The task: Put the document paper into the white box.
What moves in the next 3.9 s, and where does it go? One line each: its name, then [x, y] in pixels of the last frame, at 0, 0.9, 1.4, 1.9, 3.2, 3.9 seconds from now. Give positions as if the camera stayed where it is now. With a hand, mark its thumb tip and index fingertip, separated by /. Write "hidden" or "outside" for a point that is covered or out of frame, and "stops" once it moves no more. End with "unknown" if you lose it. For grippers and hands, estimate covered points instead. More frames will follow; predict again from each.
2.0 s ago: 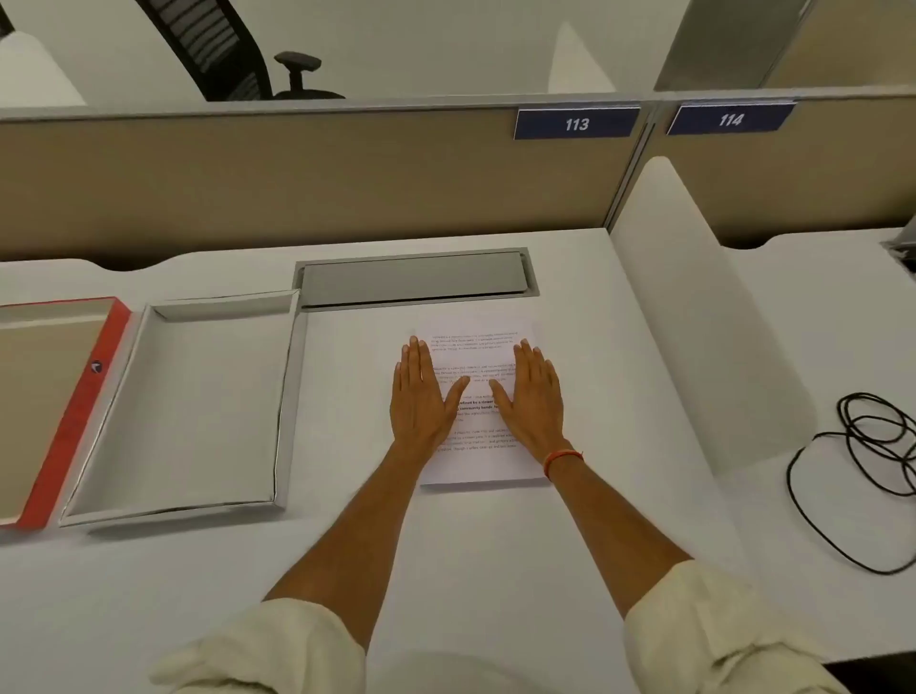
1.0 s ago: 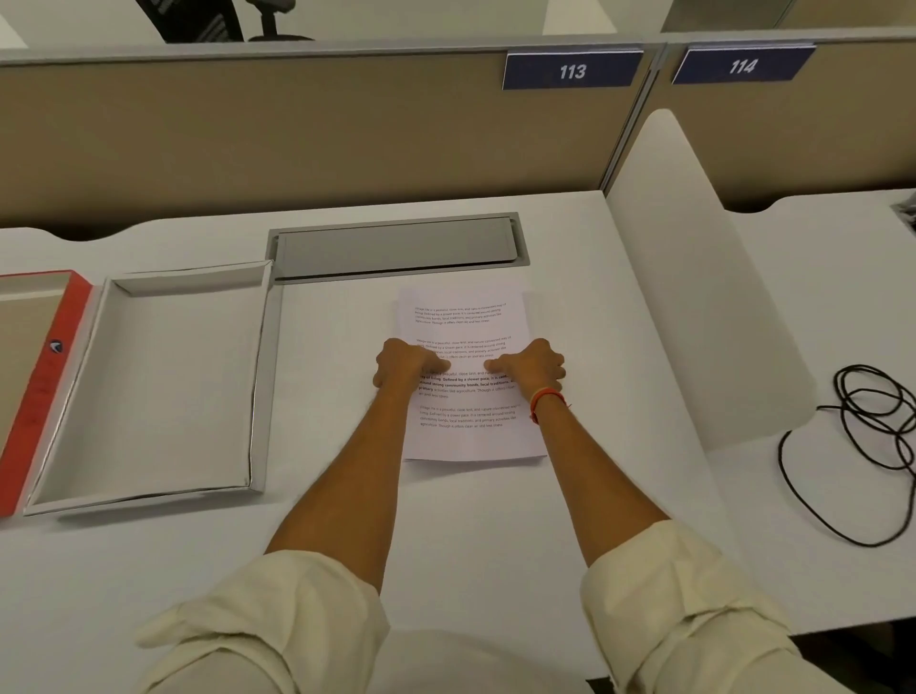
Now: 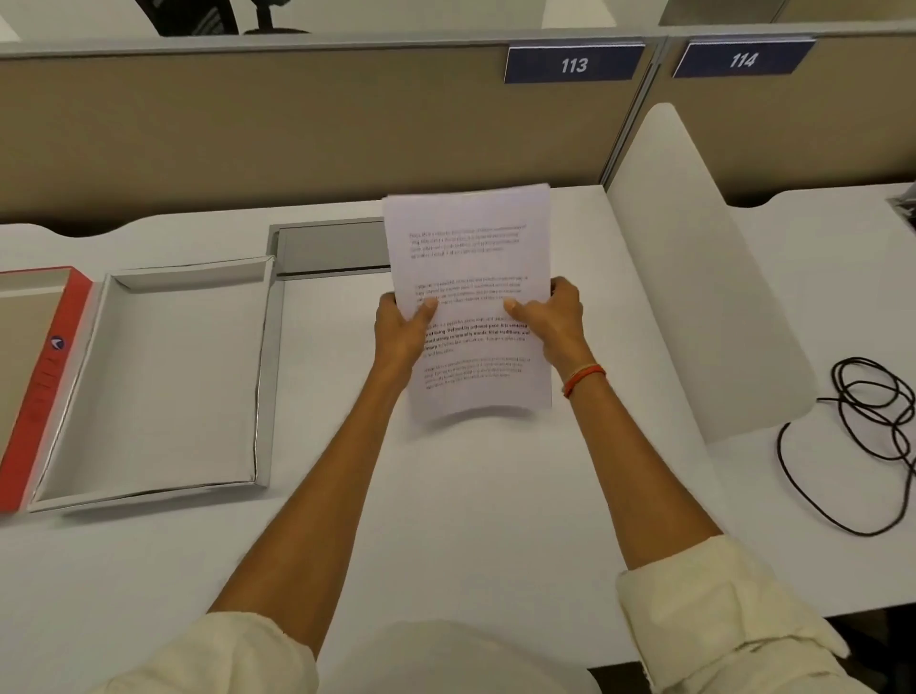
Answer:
stack of printed white paper: [472, 309] [477, 311] [466, 289] [431, 315] [143, 356] [160, 361]
left hand: [433, 298]/[414, 298] [439, 318]/[408, 288] [426, 296]/[400, 280] [387, 297]/[363, 276] [105, 347]/[97, 329] [126, 356]/[119, 340]
right hand: [504, 302]/[528, 292] [503, 314]/[529, 288] [493, 293]/[525, 275] [468, 300]/[490, 293] [189, 340]/[226, 328] [207, 348]/[230, 341]

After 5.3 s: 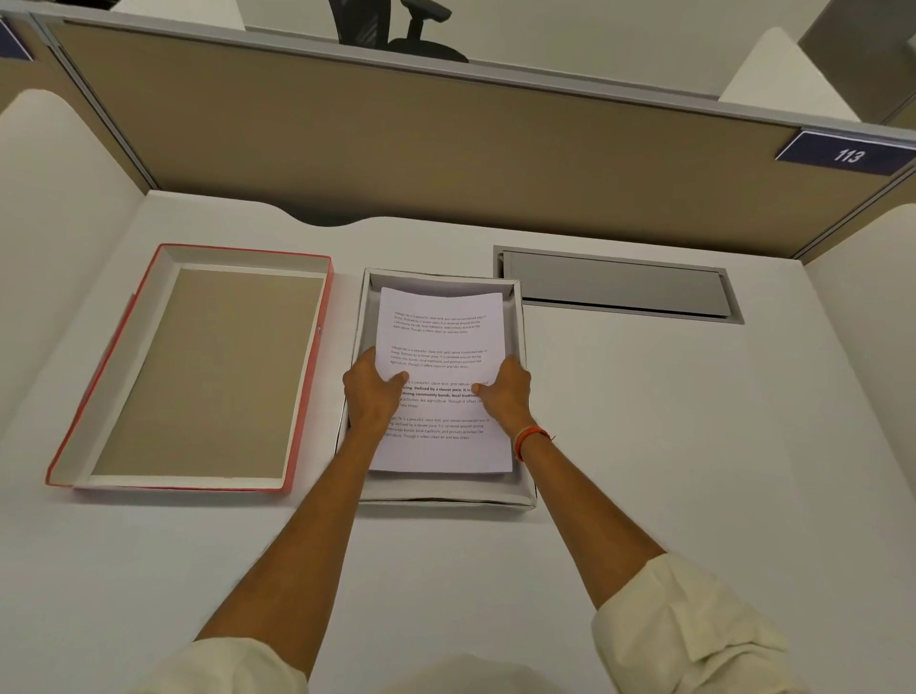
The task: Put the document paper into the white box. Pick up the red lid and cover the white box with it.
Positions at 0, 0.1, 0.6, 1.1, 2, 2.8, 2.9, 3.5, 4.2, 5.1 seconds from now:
left hand: [409, 374]/[388, 358] [408, 374]/[387, 359] [409, 375]/[379, 359] [408, 373]/[375, 358] [457, 459]/[446, 432] [452, 479]/[455, 464] [452, 479]/[455, 464] [449, 478]/[454, 460] [220, 368]/[211, 351] [84, 405]/[84, 383]
right hand: [474, 387]/[496, 370] [472, 388]/[496, 371] [478, 395]/[498, 378] [479, 392]/[496, 379] [459, 289]/[445, 288] [451, 291]/[437, 300] [451, 292]/[436, 301] [452, 292]/[438, 301] [356, 342]/[358, 323] [278, 421]/[291, 383]

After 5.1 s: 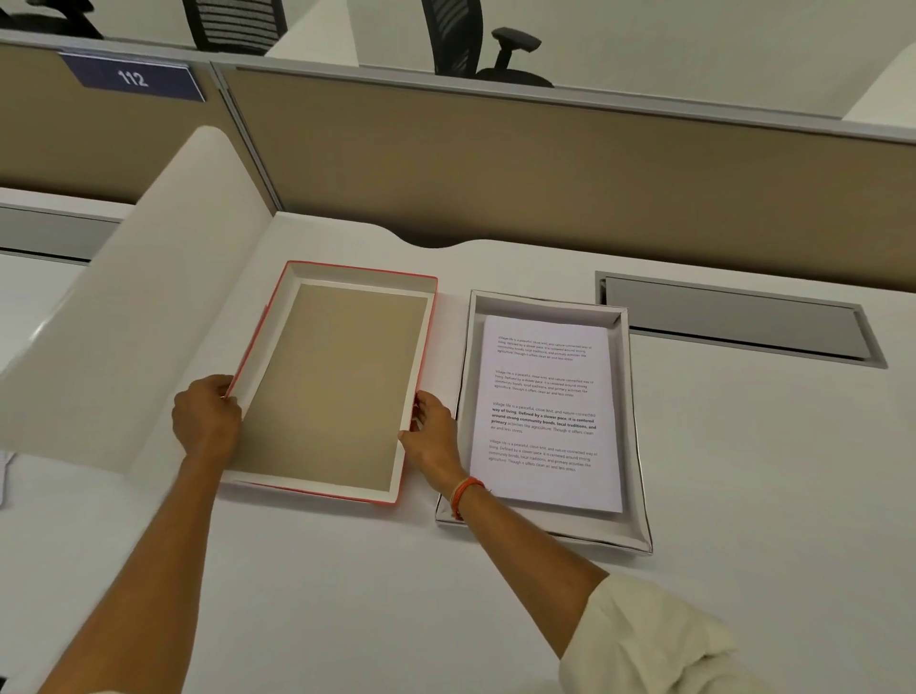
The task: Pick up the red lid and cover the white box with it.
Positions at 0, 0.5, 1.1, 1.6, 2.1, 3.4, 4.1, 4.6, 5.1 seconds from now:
red cardboard box lid: [338, 381] [335, 359] [363, 349] [390, 335] [502, 376] [545, 411] [542, 406] [549, 409] [547, 413]
left hand: [226, 405]/[226, 385] [205, 377]/[222, 352] [312, 349]/[297, 314] [324, 336]/[320, 343] [416, 369]/[434, 371] [481, 388]/[457, 360] [480, 378]/[456, 355] [534, 401]/[504, 356] [533, 402]/[496, 358]
right hand: [392, 435]/[403, 399] [359, 376]/[388, 342] [306, 285]/[322, 275] [413, 266]/[420, 261] [642, 338]/[613, 337] [645, 394]/[633, 400] [637, 391]/[639, 395] [585, 410]/[614, 373] [583, 411]/[610, 376]

